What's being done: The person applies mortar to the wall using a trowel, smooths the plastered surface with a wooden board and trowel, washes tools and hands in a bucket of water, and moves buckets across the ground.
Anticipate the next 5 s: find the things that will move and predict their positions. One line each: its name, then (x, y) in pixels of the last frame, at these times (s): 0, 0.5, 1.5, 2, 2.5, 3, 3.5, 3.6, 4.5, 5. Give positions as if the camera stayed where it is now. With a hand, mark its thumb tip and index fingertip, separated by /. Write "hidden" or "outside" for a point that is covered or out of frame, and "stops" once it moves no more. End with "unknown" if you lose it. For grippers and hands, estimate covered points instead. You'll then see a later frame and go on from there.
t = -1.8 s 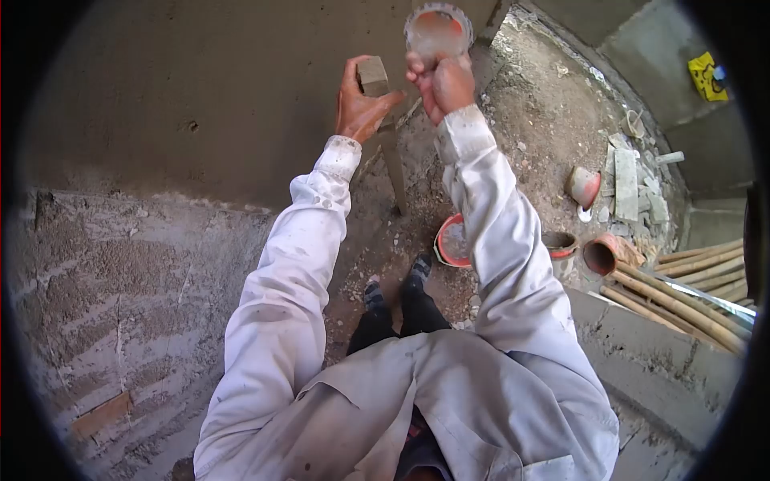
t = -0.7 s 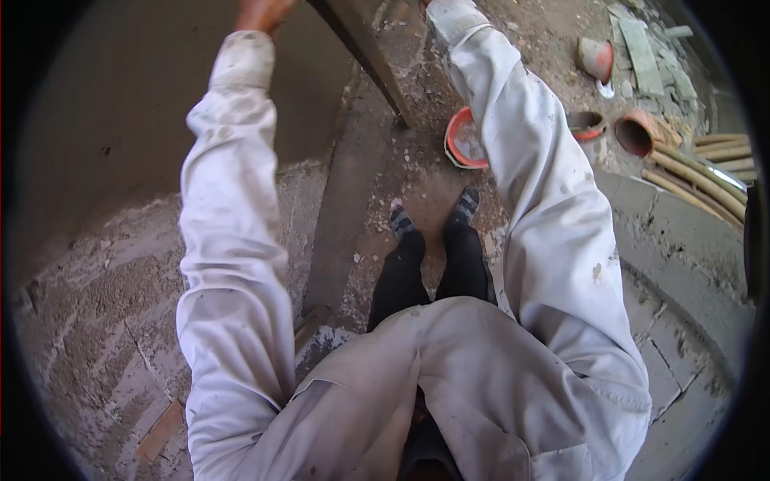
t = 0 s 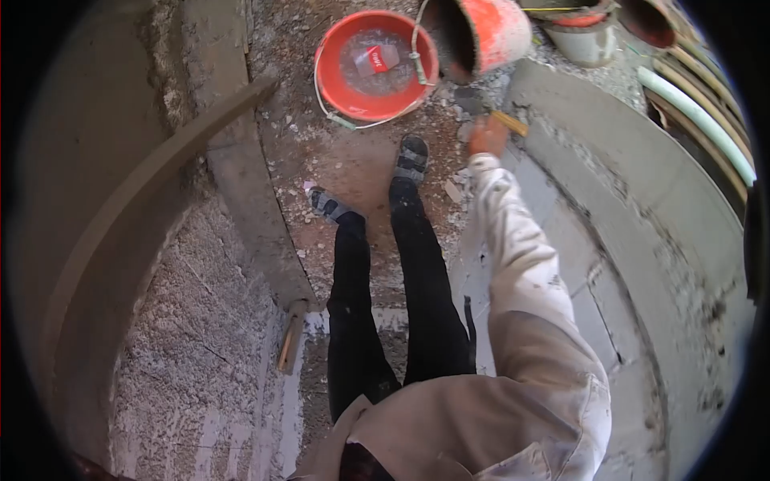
long straight screed board: (135, 186) (121, 300) (152, 368) (193, 281) (197, 280) (206, 257) (135, 399) (153, 468) outside (278, 420)
wooden-handled trowel: (491, 111) (417, 180) (190, 348) (214, 227) (241, 182) (273, 101) (332, 179) (334, 194) (361, 367) (434, 369)
right hand: (477, 123)/(484, 120) (410, 214)/(422, 209) (212, 360)/(207, 351) (236, 235)/(228, 224) (240, 201)/(242, 190) (271, 119)/(278, 111) (322, 195)/(337, 172) (374, 220)/(387, 195) (374, 380)/(385, 362) (434, 380)/(445, 368)

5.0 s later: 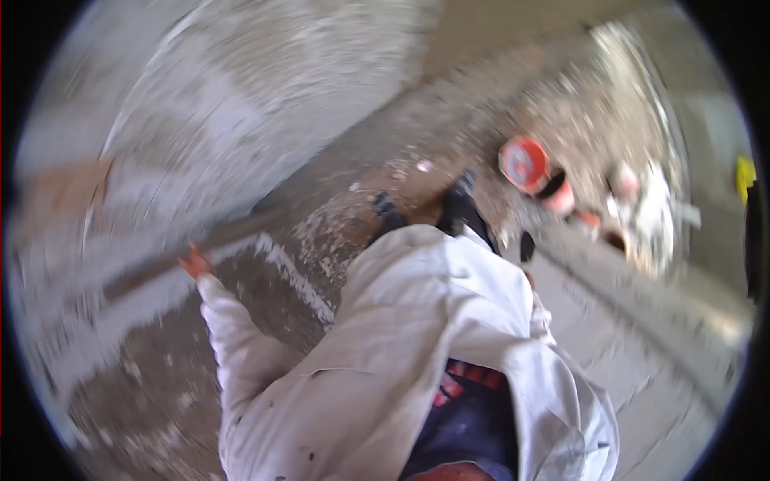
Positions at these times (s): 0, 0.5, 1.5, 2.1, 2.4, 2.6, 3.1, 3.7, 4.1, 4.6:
cut plastic bottle with red label: (519, 165) (519, 165) (522, 167) (532, 153) (525, 152) (539, 160) (511, 168) (530, 147) (525, 167) (527, 171)
wooden-handled trowel: (527, 255) (548, 204) (522, 151) hidden hidden hidden (522, 154) (538, 156) (524, 157) (537, 157)
left hand: (199, 251)/(191, 238) (511, 165)/(503, 162) (524, 155)/(518, 156) (523, 148)/(520, 155) (531, 148)/(529, 154) (534, 152)/(532, 157) (519, 156)/(517, 153) (524, 149)/(527, 148) (524, 154)/(518, 158) (536, 153)/(531, 155)
right hand: (516, 268)/(517, 269) (548, 208)/(538, 210) (518, 164)/(528, 171) (542, 155)/(536, 147) (526, 151)/(530, 156) (541, 159)/(547, 163) (513, 170)/(511, 168) (538, 149)/(540, 145) (526, 172)/(529, 175) (525, 172)/(523, 170)

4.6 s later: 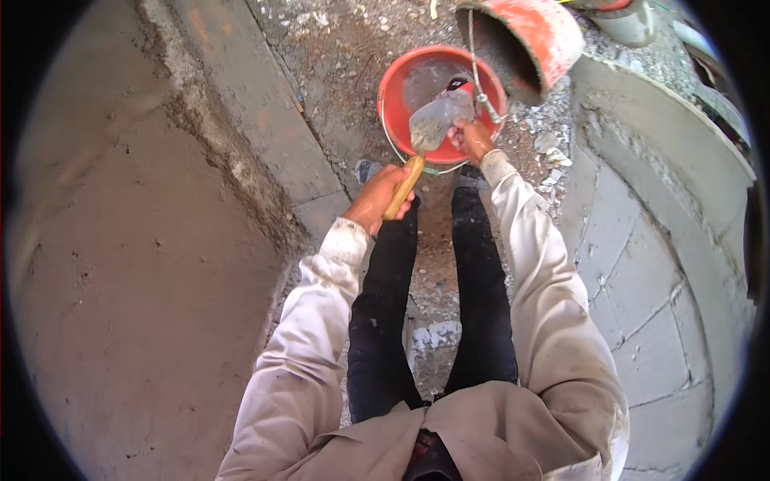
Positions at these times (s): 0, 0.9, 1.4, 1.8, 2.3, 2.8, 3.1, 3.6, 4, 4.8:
cut plastic bottle with red label: (455, 102) outside hidden (585, 368) (540, 377) (519, 392) (508, 404) hidden hidden (510, 289)
wooden-handled trowel: (420, 154) (420, 372) outside (270, 423) (272, 433) (275, 443) (287, 382) (269, 388) (261, 381) (295, 369)
left hand: (405, 170)/(410, 180) (419, 330)/(427, 282) outside (298, 435)/(275, 419) (294, 403)/(283, 397) (287, 440)/(276, 443) (298, 394)/(279, 385) (280, 392)/(286, 398) (275, 389)/(280, 394) (307, 381)/(305, 384)
right hand: (455, 121)/(450, 127) outside unknown

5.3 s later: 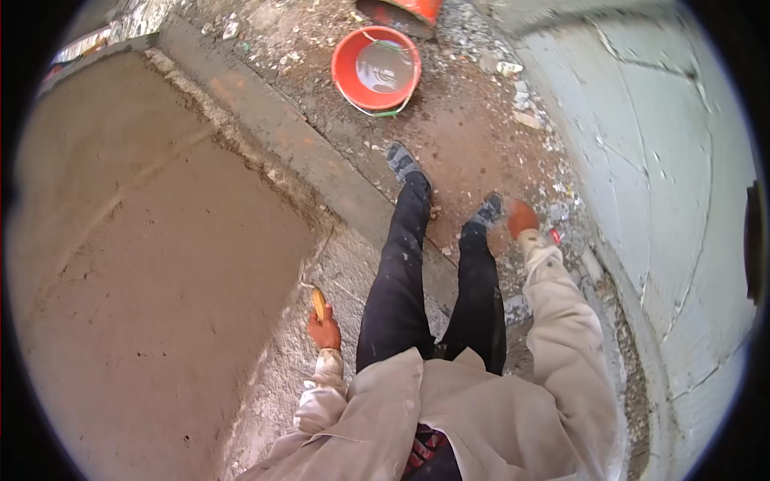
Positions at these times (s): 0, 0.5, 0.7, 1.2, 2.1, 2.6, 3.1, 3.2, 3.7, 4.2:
wooden-handled trowel: (312, 289) (298, 263) (294, 264) (287, 288) (291, 333) (284, 309) (171, 237) (148, 218) (111, 119) (100, 48)
clean red bucket with white handle: (375, 70) (375, 70) (375, 70) (418, 119) (517, 344) (517, 336) (482, 97) (429, 38) outside hidden
left hand: (327, 305)/(328, 312) (310, 280)/(310, 286) (305, 281)/(305, 288) (300, 304)/(301, 313) (303, 345)/(303, 350) (299, 322)/(297, 328) (190, 256)/(196, 267) (164, 237)/(171, 247) (118, 129)/(122, 140) (99, 52)/(96, 61)
right hand: (513, 212)/(511, 204) (380, 104)/(379, 98) (379, 109)/(379, 106) (415, 112)/(411, 107) (548, 327)/(556, 322) (520, 330)/(528, 323) (483, 135)/(492, 127) (435, 70)/(448, 61) unknown

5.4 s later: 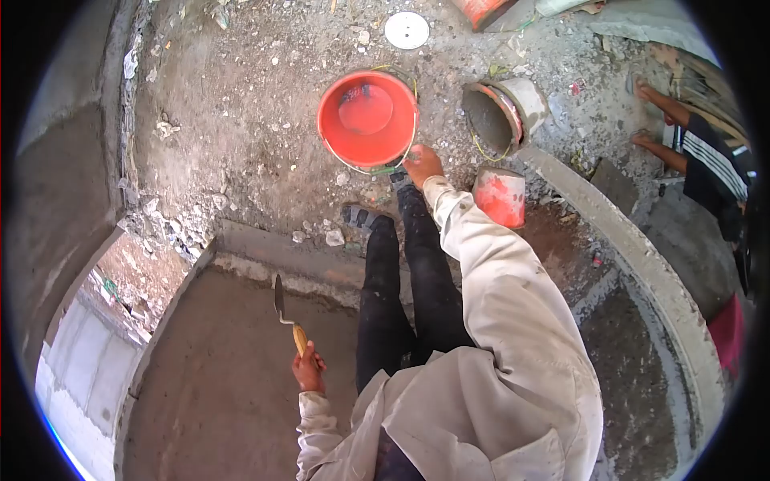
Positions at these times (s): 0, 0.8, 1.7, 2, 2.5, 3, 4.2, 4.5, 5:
wooden-handled trowel: (291, 323) (307, 294) (289, 328) (287, 333) (290, 328) (295, 328) (237, 257) (241, 170) (210, 216)
clean red bucket with white handle: (367, 119) (363, 118) (363, 118) (363, 118) (363, 118) (364, 115) outside stops
grey bucket with red rim and yellow handle: (504, 115) (502, 112) outside outside (344, 16) stops
cement-stained red bucket: (484, 11) (484, 11) (484, 11) (484, 11) (484, 11) (484, 11) (484, 11) outside (453, 29)
left hand: (310, 342)/(312, 348) (323, 317)/(323, 323) (309, 347)/(311, 355) (306, 351)/(309, 357) (308, 346)/(310, 353) (311, 346)/(312, 352) (258, 289)/(260, 301) (252, 202)/(250, 217) (226, 245)/(227, 261)
right hand: (404, 161)/(412, 148) (511, 123)/(529, 104) outside outside (405, 125)/(433, 120) (388, 143)/(390, 139) (429, 25)/(458, 18) (499, 5)/(500, 3) (446, 29)/(436, 19)

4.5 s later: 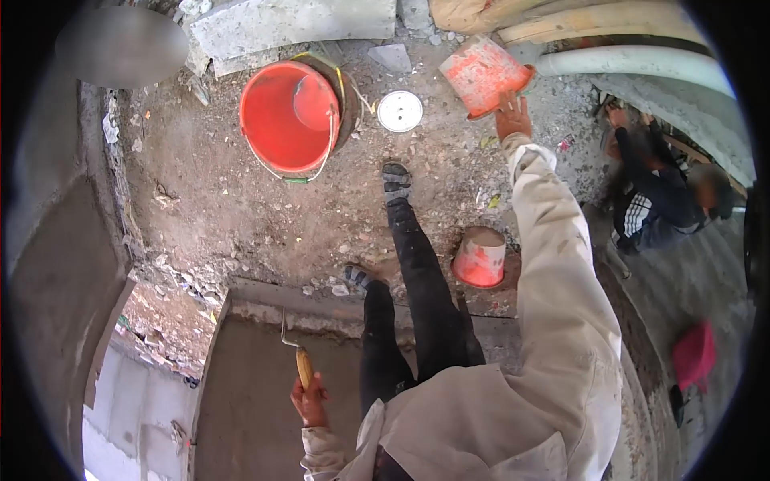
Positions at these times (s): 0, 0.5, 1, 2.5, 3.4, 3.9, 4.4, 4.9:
wooden-handled trowel: (296, 346) (278, 368) (289, 379) (350, 373) (334, 405) (306, 410) (310, 390) (292, 389)
cement-stained red bucket: (479, 257) (479, 257) (479, 257) (478, 262) (334, 299) (269, 220) stops
cement-stained red bucket: (485, 76) (447, 152) (273, 257) (270, 202) (270, 202) hidden hidden hidden
left hand: (316, 375)/(315, 380) (300, 390)/(302, 396) (304, 393)/(306, 398) (361, 386)/(360, 388) (347, 411)/(347, 413) (322, 417)/(324, 421) (326, 405)/(328, 410) (311, 404)/(314, 410)
right hand: (500, 115)/(502, 107) (444, 190)/(435, 168) (286, 278)/(270, 269) (481, 289)/(481, 284) (357, 379)/(365, 364) (319, 302)/(333, 271) (339, 140)/(383, 116) (337, 126)/(381, 95)

